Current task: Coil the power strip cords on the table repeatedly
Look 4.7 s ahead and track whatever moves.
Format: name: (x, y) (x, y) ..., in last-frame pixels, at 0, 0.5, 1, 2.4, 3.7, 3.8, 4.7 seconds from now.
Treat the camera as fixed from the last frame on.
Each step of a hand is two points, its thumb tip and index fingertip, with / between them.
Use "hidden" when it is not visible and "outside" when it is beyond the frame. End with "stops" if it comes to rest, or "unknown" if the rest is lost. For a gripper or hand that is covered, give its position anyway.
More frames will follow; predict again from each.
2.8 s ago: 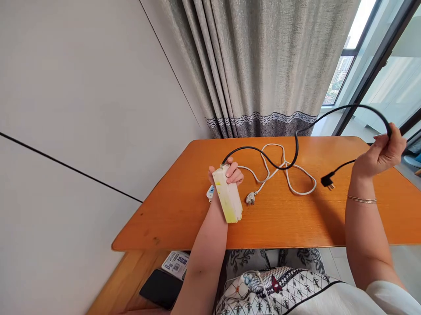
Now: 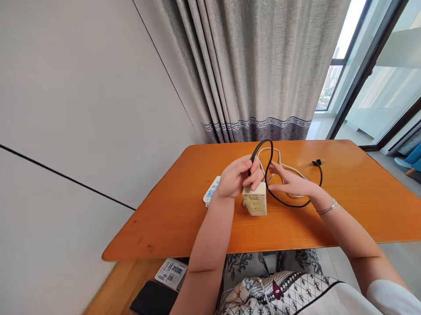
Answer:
cream and yellow power strip with black cord: (255, 199) (246, 180) (262, 179) (256, 185) (258, 188) (259, 187) (262, 187)
left hand: (256, 161)/(249, 173) (255, 150)/(249, 160) (274, 157)/(273, 169) (215, 139)/(215, 149) (273, 156)/(265, 173) (268, 152)/(261, 172) (263, 147)/(258, 167)
right hand: (268, 187)/(266, 162) (274, 176)/(273, 179) (275, 169)/(273, 164) (278, 164)/(273, 146) (275, 171)/(272, 163) (279, 165)/(277, 153) (279, 159)/(275, 154)

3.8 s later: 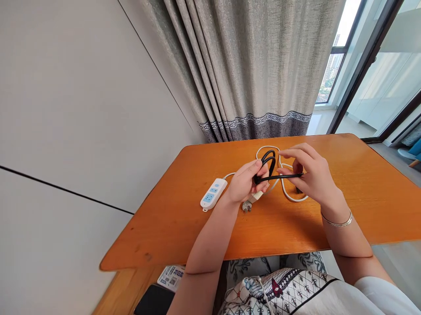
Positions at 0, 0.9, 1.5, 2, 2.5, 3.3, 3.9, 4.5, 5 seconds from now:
cream and yellow power strip with black cord: (256, 195) (260, 193) (260, 198) (261, 196) (261, 197) (262, 197) (265, 198) (239, 181) (257, 201)
left hand: (264, 156)/(258, 177) (259, 149)/(255, 172) (268, 159)/(261, 179) (258, 152)/(258, 175) (266, 162)/(263, 175) (267, 156)/(263, 173) (269, 159)/(263, 176) (205, 136)/(212, 155) (259, 162)/(262, 174)
right hand: (277, 169)/(274, 156) (277, 161)/(273, 155) (279, 167)/(277, 167) (278, 162)/(263, 150) (280, 168)/(266, 155) (280, 155)/(267, 152) (276, 159)/(269, 161) (277, 178)/(265, 166) (270, 184)/(272, 189)

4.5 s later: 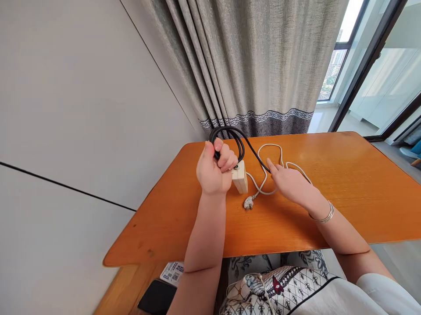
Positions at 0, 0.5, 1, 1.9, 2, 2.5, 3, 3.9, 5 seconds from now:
cream and yellow power strip with black cord: (240, 179) (261, 199) (258, 209) (272, 211) (273, 211) (267, 202) (256, 187) (279, 154) (277, 154)
left hand: (206, 133)/(214, 152) (261, 160)/(264, 172) (275, 168)/(270, 181) (263, 155)/(263, 170) (259, 153)/(265, 169) (265, 147)/(271, 162) (212, 133)/(227, 148) (253, 141)/(254, 158) (263, 152)/(268, 154)
right hand: (279, 176)/(266, 164) (273, 182)/(274, 187) (282, 193)/(279, 184) (277, 156)/(270, 159) (276, 154)/(272, 160) (276, 149)/(270, 154) (260, 205)/(255, 184) unknown

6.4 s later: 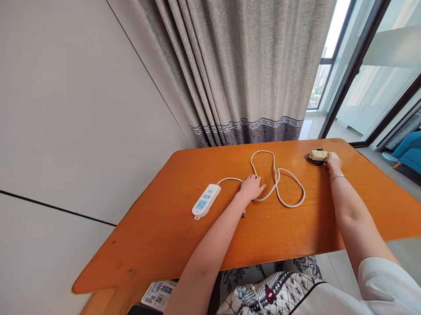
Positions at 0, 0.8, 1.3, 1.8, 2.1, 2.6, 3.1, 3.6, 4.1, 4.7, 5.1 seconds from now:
white and blue power strip with white cord: (206, 200) (206, 200) (200, 204) (242, 184) (241, 189) (248, 183) (254, 191) (262, 213) (254, 201) (253, 183) (258, 156)
left hand: (265, 184)/(261, 180) (242, 183)/(252, 181) (231, 180)/(233, 178) (226, 150)/(223, 157) (210, 142)/(218, 149) (253, 159)/(259, 153) (260, 160)/(266, 161) (264, 165)/(261, 175) (209, 142)/(216, 160) (244, 152)/(245, 161) (261, 163)/(262, 165)

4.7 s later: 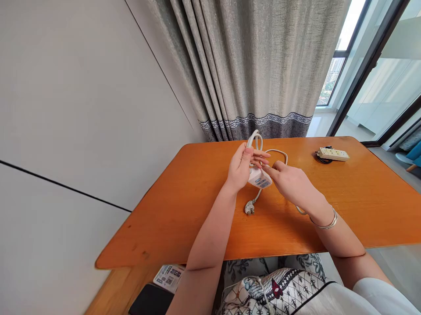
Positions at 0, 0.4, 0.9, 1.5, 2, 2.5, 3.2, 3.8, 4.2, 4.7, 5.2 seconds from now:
white and blue power strip with white cord: (260, 178) (265, 151) (245, 147) (272, 212) (278, 211) (261, 194) (264, 177) (264, 174) (262, 154) (271, 210) (271, 215)
left hand: (252, 145)/(253, 155) (269, 158)/(270, 160) (252, 150)/(248, 158) (265, 152)/(265, 169) (263, 148)/(265, 168) (206, 140)/(216, 150) (243, 143)/(245, 157) (259, 161)/(254, 163) (272, 163)/(262, 163) (280, 166)/(278, 179) (248, 144)/(259, 170)
right hand: (275, 175)/(263, 166) (270, 197)/(258, 182) (272, 184)/(259, 171) (283, 154)/(274, 159) (290, 148)/(284, 159) (287, 145)/(282, 141) (277, 174)/(269, 170) (275, 181)/(269, 170) (277, 191)/(268, 180) (283, 173)/(276, 158) (291, 152)/(278, 157)

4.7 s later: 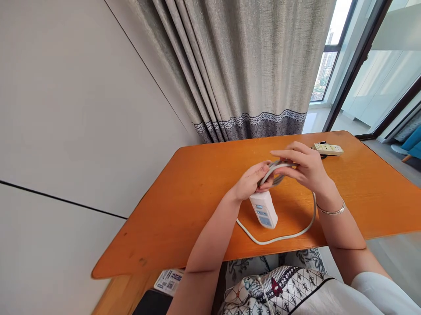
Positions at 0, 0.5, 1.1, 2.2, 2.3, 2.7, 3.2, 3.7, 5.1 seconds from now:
white and blue power strip with white cord: (264, 209) (265, 214) (251, 178) (260, 152) (260, 155) (254, 151) (250, 197) (263, 202) (260, 201)
left hand: (271, 164)/(270, 177) (239, 144)/(251, 170) (183, 135)/(207, 148) (258, 161)/(259, 164) (260, 162)/(258, 167) (255, 158)/(252, 164) (275, 171)/(268, 178) (214, 138)/(231, 162) (268, 167)/(276, 180)
right hand: (274, 171)/(267, 157) (282, 150)/(270, 155) (271, 170)/(261, 155) (262, 191)/(255, 188) (261, 196)/(254, 188) (266, 193)/(254, 175) (279, 158)/(281, 155) (271, 154)/(261, 152) (273, 172)/(274, 168)

